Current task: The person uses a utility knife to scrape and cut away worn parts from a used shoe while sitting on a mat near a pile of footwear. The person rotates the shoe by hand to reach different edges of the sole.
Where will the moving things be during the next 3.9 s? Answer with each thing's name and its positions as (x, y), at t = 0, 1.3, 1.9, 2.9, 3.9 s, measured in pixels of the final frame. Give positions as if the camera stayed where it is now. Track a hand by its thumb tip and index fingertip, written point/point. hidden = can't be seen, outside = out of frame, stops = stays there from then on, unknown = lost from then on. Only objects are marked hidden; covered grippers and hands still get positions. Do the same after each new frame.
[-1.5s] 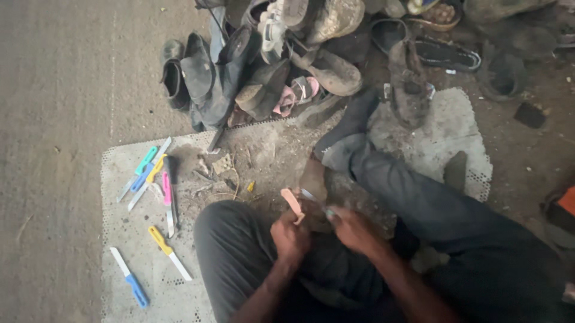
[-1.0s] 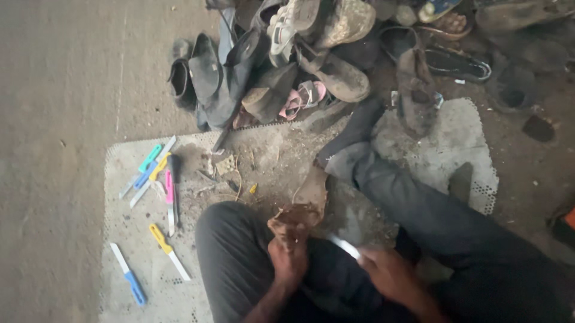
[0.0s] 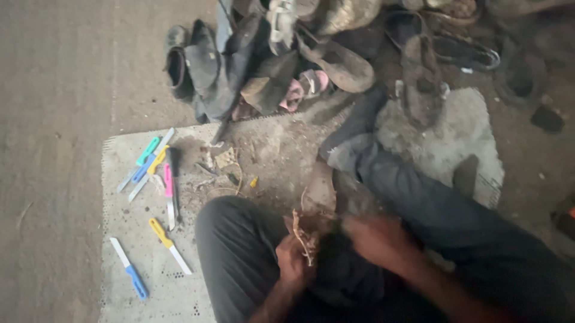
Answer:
teal-handled utility knife: (334, 218) (335, 217) (368, 239) (378, 218) (350, 198)
brown shoe upper: (307, 233) (317, 259) (316, 274) (249, 245) hidden
brown shoe sole: (319, 190) (324, 196) (323, 200) (341, 197) (333, 186)
left hand: (315, 238)/(313, 241) (332, 276)/(323, 264) (327, 285)/(316, 280) (274, 237)/(269, 224) (323, 195)/(314, 190)
right hand: (357, 237)/(360, 234) (350, 236)/(340, 219) (380, 250)/(376, 242) (384, 231)/(385, 225) (334, 210)/(340, 209)

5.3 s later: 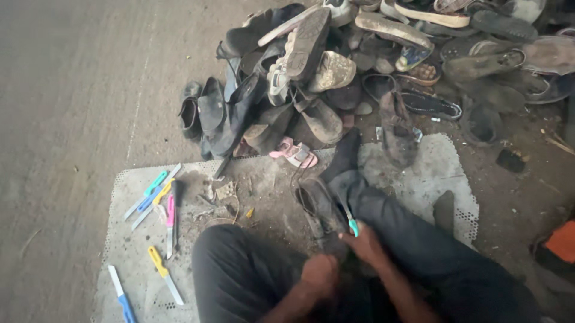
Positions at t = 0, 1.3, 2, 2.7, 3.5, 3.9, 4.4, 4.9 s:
teal-handled utility knife: (351, 223) (340, 238) (335, 239) (319, 246) (330, 261) (336, 257) (338, 259) (351, 255)
worn dark grey shoe: (322, 215) (314, 204) (317, 207) (314, 207) (336, 218) (342, 220) (344, 218) (322, 200)
left hand: (341, 259)/(336, 244) (305, 225)/(313, 215) (308, 226)/(311, 220) (313, 220)/(310, 218) (334, 225)/(337, 228) (334, 230)/(338, 230) (323, 238)/(332, 233) (337, 242)/(342, 230)
right hand: (339, 234)/(351, 232) (344, 251)/(349, 246) (336, 254)/(338, 243) (321, 261)/(322, 256) (328, 267)/(331, 268) (333, 262)/(339, 261) (336, 264)/(332, 267) (350, 256)/(351, 254)

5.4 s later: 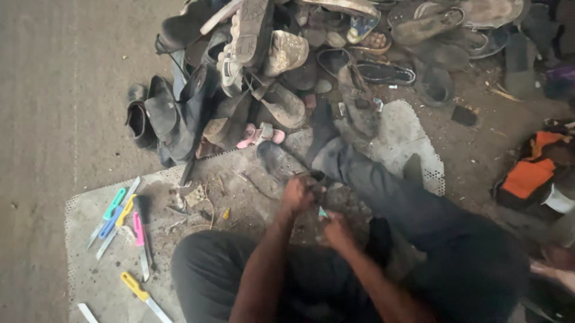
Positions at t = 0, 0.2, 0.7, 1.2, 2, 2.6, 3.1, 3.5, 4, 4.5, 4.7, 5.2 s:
teal-handled utility knife: (322, 212) (326, 221) (320, 206) (311, 188) (313, 218) (314, 223) (310, 194) (318, 213) (319, 231) (320, 248) (324, 239) (316, 225)
worn dark grey shoe: (287, 170) (287, 169) (281, 203) (280, 196) (284, 185) (289, 189) (288, 182) (289, 179) (290, 179) (294, 186) (289, 182) (295, 194)
left hand: (318, 192)/(315, 187) (316, 187)/(317, 183) (303, 166)/(302, 171) (300, 180)/(298, 178) (295, 171)/(289, 178) (290, 187)/(290, 182) (295, 186)/(294, 182) (290, 181)/(294, 172) (300, 168)/(296, 174) (302, 169)/(300, 173) (290, 163)/(291, 172) (288, 167)/(283, 180)
right hand: (324, 216)/(324, 213) (324, 224)/(322, 228) (318, 208)/(318, 208) (316, 197)/(315, 193) (325, 234)/(318, 224) (313, 223)/(314, 217) (316, 200)/(318, 194) (323, 222)/(322, 219) (321, 244)/(323, 241) (317, 256)/(317, 256) (322, 242)/(324, 246) (316, 229)/(317, 230)

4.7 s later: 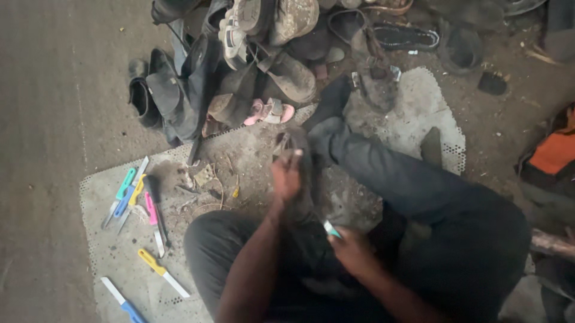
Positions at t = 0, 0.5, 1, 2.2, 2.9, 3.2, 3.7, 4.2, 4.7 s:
teal-handled utility knife: (332, 231) (325, 215) (325, 231) (316, 229) (330, 209) (311, 157) (307, 162) (319, 192) (322, 193)
worn dark grey shoe: (296, 172) (302, 185) (303, 183) (273, 192) (264, 160) (270, 154) (272, 165) (272, 170) (262, 178)
left hand: (298, 153)/(299, 162) (295, 157)/(290, 170) (297, 155)/(298, 170) (278, 184)/(258, 177) (280, 181)/(248, 164) (289, 157)/(276, 163) (282, 162)/(282, 165) (279, 160)/(274, 161) (272, 162)/(265, 158)
right hand: (329, 234)/(332, 237) (324, 220)/(325, 220) (322, 234)/(321, 231) (325, 248)/(327, 247) (332, 217)/(334, 206) (315, 163)/(312, 152) (315, 174)/(307, 160) (328, 205)/(322, 198) (330, 199)/(323, 190)

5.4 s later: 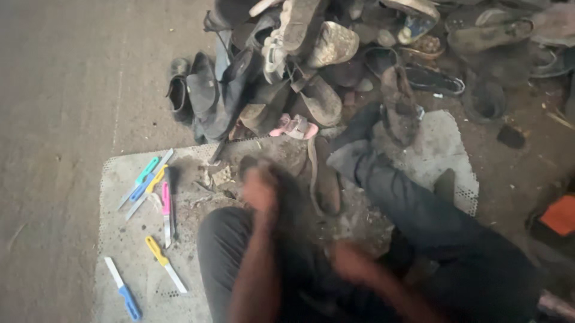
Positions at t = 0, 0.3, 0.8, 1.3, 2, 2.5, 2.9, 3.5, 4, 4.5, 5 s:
teal-handled utility knife: (339, 212) (341, 211) (355, 213) (348, 218) (352, 210) (340, 200) (341, 199) (402, 154) (350, 199) (361, 195) (352, 208)
worn dark grey shoe: (274, 187) (272, 190) (297, 198) (299, 208) (298, 204) (281, 201) (418, 169) hidden hidden hidden hidden
dark grey shoe sole: (324, 176) (324, 176) (324, 176) (324, 176) (324, 176) (324, 176) (322, 187) (355, 181) hidden hidden hidden
dusty grey-brown shoe: (320, 99) (320, 99) (320, 99) (320, 99) (320, 99) (320, 99) (320, 99) (320, 99) (316, 87) (284, 171) (294, 178)
left hand: (266, 168)/(262, 169) (269, 167)/(263, 169) (304, 190)/(287, 170) (317, 207)/(313, 190) (311, 197)/(313, 190) (292, 192)/(290, 191) (373, 184)/(371, 176) (244, 146)/(240, 139) (345, 98)/(325, 76) (315, 214)/(304, 182) (299, 189)/(297, 179)
right hand: (331, 242)/(330, 239) (348, 227)/(349, 224) (362, 225)/(359, 216) (359, 228)/(355, 221) (354, 219)/(355, 208) (331, 213)/(333, 215) (331, 212)/(338, 209) (408, 189)/(395, 181) (346, 213)/(343, 216) (357, 206)/(350, 205) (357, 221)/(346, 217)

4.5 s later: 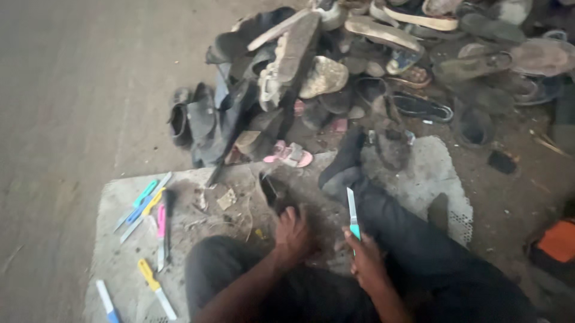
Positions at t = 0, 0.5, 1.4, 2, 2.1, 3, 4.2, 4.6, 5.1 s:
teal-handled utility knife: (354, 223) (345, 236) (327, 218) (322, 242) (322, 231) (314, 235) (317, 205) (327, 205) (316, 196)
dusty grey-brown shoe: (280, 199) (290, 206) (306, 205) (305, 210) (303, 208) (304, 210) (298, 205) stops
left hand: (310, 242)/(299, 210) (294, 217)/(293, 207) (305, 214)/(308, 208) (310, 211)/(308, 202) (307, 212)/(307, 205) (311, 215)/(307, 213) (302, 229)/(300, 224) (299, 217)/(301, 206) (296, 219)/(298, 207)
right hand: (350, 234)/(344, 233) (349, 249)/(339, 245) (327, 223)/(329, 220) (322, 239)/(327, 233) (323, 239)/(325, 238) (314, 240)/(311, 240) (323, 212)/(324, 205) (330, 212)/(334, 213) (325, 199)/(322, 194)

